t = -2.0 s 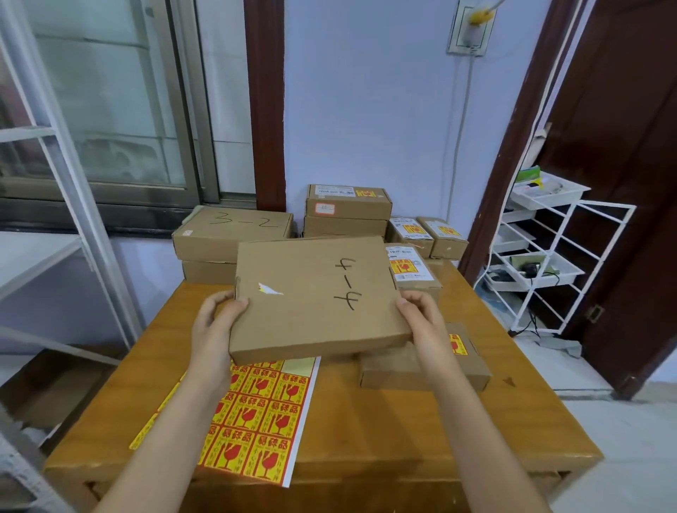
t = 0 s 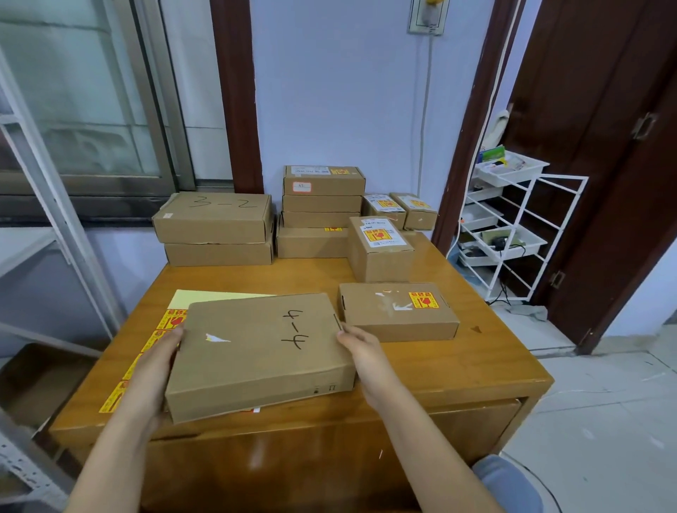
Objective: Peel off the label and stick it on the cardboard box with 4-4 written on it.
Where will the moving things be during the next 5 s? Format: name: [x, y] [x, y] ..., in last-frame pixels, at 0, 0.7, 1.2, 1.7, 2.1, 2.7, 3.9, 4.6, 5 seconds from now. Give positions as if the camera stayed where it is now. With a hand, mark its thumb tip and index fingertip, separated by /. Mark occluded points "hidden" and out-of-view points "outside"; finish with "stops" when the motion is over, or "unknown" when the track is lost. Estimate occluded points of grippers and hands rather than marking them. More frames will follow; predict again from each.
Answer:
cardboard box marked 4-4: [260, 353] [347, 345] [347, 325] [346, 322] [346, 318] [413, 346] stops
sheet of yellow fragile labels: [164, 333] [164, 333] [164, 333] [164, 333] [164, 333] [164, 333] [190, 386] [201, 370] [325, 353]
flat box with fragile label and tape marks: [398, 310] [448, 302] [457, 301] stops
left hand: [184, 325]/[204, 326] [286, 321]/[299, 317] [294, 304]/[284, 292] [307, 325]/[294, 308] [309, 320]/[294, 302] [302, 317]/[291, 300] [280, 387]/[245, 347] [247, 328]/[244, 319] [383, 364]/[365, 336]
right hand: [337, 331]/[324, 324] [415, 328]/[411, 320] [414, 324]/[414, 315] [407, 324]/[410, 314] [407, 316]/[412, 311] [406, 314]/[411, 303] [351, 323]/[338, 324] [355, 324]/[341, 322] [399, 301]/[394, 293]

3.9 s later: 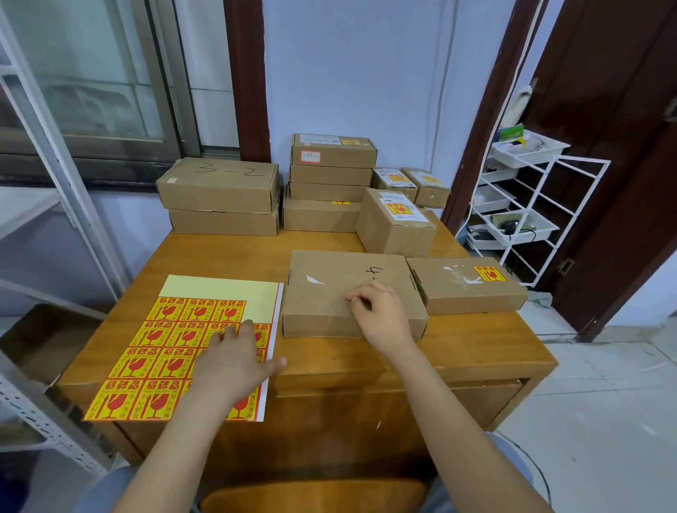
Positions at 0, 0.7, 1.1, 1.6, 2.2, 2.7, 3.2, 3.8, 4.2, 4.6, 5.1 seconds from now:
sheet of yellow fragile labels: [190, 345] [199, 325] [334, 316] [356, 291] [367, 289] [383, 258] [470, 228] [430, 247] [417, 258] [409, 264] [380, 268]
single yellow fragile label: [228, 311] [228, 311] [228, 311] [228, 311] [228, 311] [228, 311] [228, 311] [365, 294] stops
left hand: [283, 356]/[248, 315] [250, 295]/[248, 287] [387, 338]/[370, 309] [368, 304]/[351, 279] [358, 303]/[347, 264] [351, 298]/[339, 280] [393, 281]/[379, 269] [378, 278]/[375, 279] [372, 283]/[381, 292] [370, 286]/[378, 290] [361, 290]/[370, 294]
right hand: [356, 297]/[342, 297] [360, 298]/[346, 295] [406, 276]/[402, 269] [373, 279]/[376, 267] [373, 275]/[371, 269] [377, 267]/[375, 268] [391, 263]/[395, 260] [386, 278]/[390, 267] [386, 283]/[389, 274] [389, 285]/[391, 276] [396, 286]/[398, 279]

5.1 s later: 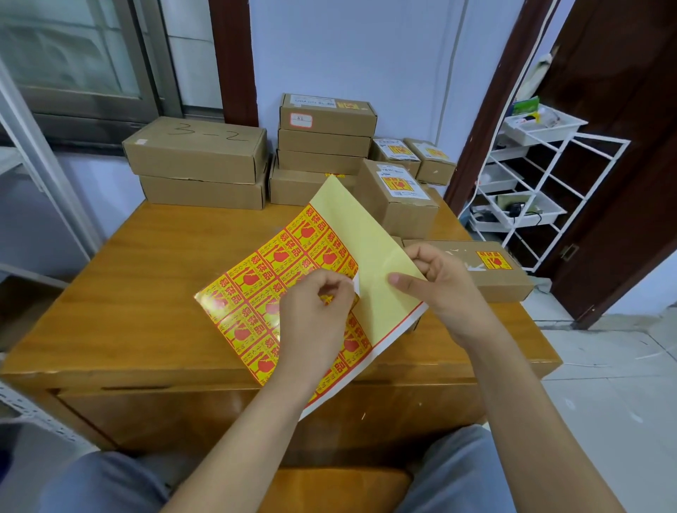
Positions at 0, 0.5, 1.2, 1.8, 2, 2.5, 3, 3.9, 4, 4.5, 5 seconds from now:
sheet of yellow fragile labels: [312, 291] [308, 311] [307, 320] [305, 319] [305, 321] [306, 321] [306, 320] [275, 314] [259, 310] [169, 325] [155, 322]
single yellow fragile label: [347, 289] [347, 277] [348, 279] [350, 283] [350, 283] [352, 282] [354, 280] [394, 254] [393, 254] [375, 254] [339, 253]
left hand: [346, 278]/[356, 283] [341, 270]/[347, 279] [337, 261]/[346, 252] [340, 269]/[352, 262] [337, 272]/[349, 264] [346, 292]/[347, 258] [348, 294]/[346, 253] [307, 282]/[293, 244] [290, 279]/[271, 243] [209, 295]/[190, 263] [310, 242]/[309, 235]
right hand: [387, 274]/[390, 266] [392, 266]/[403, 237] [353, 272]/[366, 282] [360, 271]/[365, 283] [361, 270]/[365, 284] [363, 269]/[366, 282] [365, 268]/[367, 282] [415, 250]/[406, 261] [415, 254]/[405, 262] [399, 254]/[390, 261] [354, 244]/[351, 253]

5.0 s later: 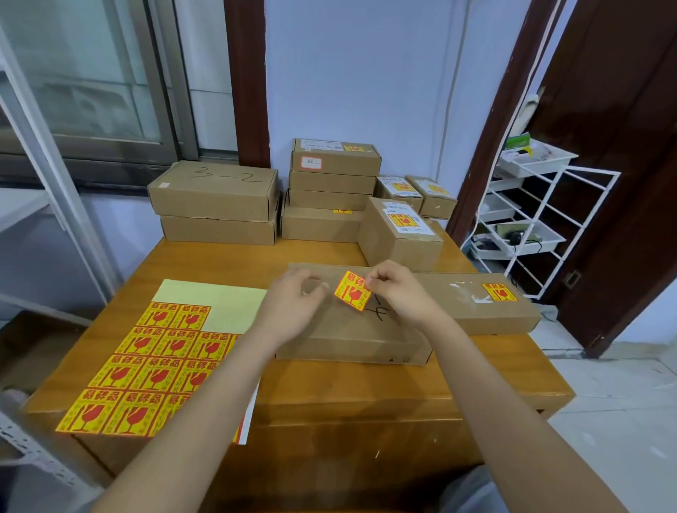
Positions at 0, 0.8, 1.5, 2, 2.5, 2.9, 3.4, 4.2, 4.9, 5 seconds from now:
single yellow fragile label: [353, 290] [339, 295] [337, 297] [336, 298] [335, 298] [337, 297] [337, 297] [448, 279] stops
left hand: [324, 279]/[323, 271] [320, 278]/[317, 275] [324, 289]/[318, 274] [324, 289]/[319, 274] [332, 295]/[326, 283] [323, 296]/[325, 282] [336, 295]/[323, 283] [327, 290]/[317, 288] [302, 287]/[297, 282] [300, 286]/[297, 281]
right hand: [365, 279]/[363, 288] [344, 278]/[340, 284] [343, 280]/[342, 288] [349, 286]/[345, 261] [342, 286]/[340, 266] [332, 297]/[343, 270] [342, 284]/[344, 270] [379, 296]/[374, 282] [389, 308]/[387, 297] [390, 306]/[387, 298]

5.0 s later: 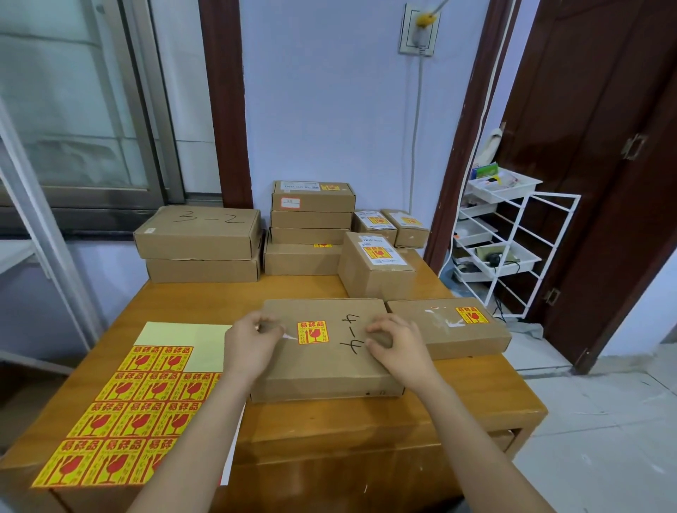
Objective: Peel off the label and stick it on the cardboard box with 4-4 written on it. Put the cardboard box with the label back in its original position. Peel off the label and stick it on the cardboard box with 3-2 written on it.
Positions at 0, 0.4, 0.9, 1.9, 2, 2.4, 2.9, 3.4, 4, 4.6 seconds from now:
cardboard box marked 4-4: [328, 347] [338, 337] [435, 330] [438, 321] [437, 320] [443, 321] stops
cardboard box marked 3-2: [198, 232] [198, 232] [198, 232] [198, 232] [198, 232] [198, 232] [198, 232] [198, 232] [197, 231] [227, 247]
left hand: [280, 321]/[278, 317] [277, 304]/[284, 305] [392, 307]/[391, 306] [403, 317]/[369, 291] [402, 318]/[370, 292] [339, 302]/[341, 304] [219, 270]/[215, 268] [137, 233]/[128, 237] [133, 223]/[133, 234] [156, 258]/[155, 257]
right hand: [366, 336]/[364, 328] [390, 319]/[379, 313] [492, 304]/[479, 307] [480, 301]/[476, 311] [482, 301]/[479, 306] [383, 285]/[377, 288] [281, 278]/[279, 280] [258, 235]/[256, 229] [241, 225]/[247, 230] [285, 246]/[293, 248]

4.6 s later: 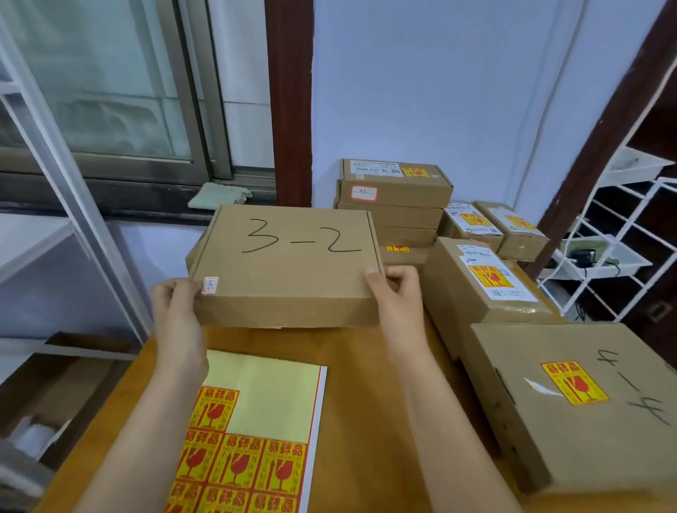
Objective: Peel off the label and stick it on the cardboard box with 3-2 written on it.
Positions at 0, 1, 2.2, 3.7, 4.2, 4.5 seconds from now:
sheet of yellow fragile labels: [249, 434] [211, 455] [170, 474] [168, 450] [210, 368] [289, 472]
cardboard box marked 3-2: [286, 262] [358, 454] [379, 431] outside stops
left hand: [194, 278]/[192, 279] [216, 433]/[231, 405] [214, 491]/[198, 459] [97, 385]/[94, 395] [78, 346]/[73, 344] [213, 403]/[228, 394]
right hand: [366, 268]/[376, 270] [413, 458]/[422, 413] [362, 418]/[364, 372] [279, 462]/[275, 431] [338, 458]/[325, 461] [503, 425]/[486, 422]

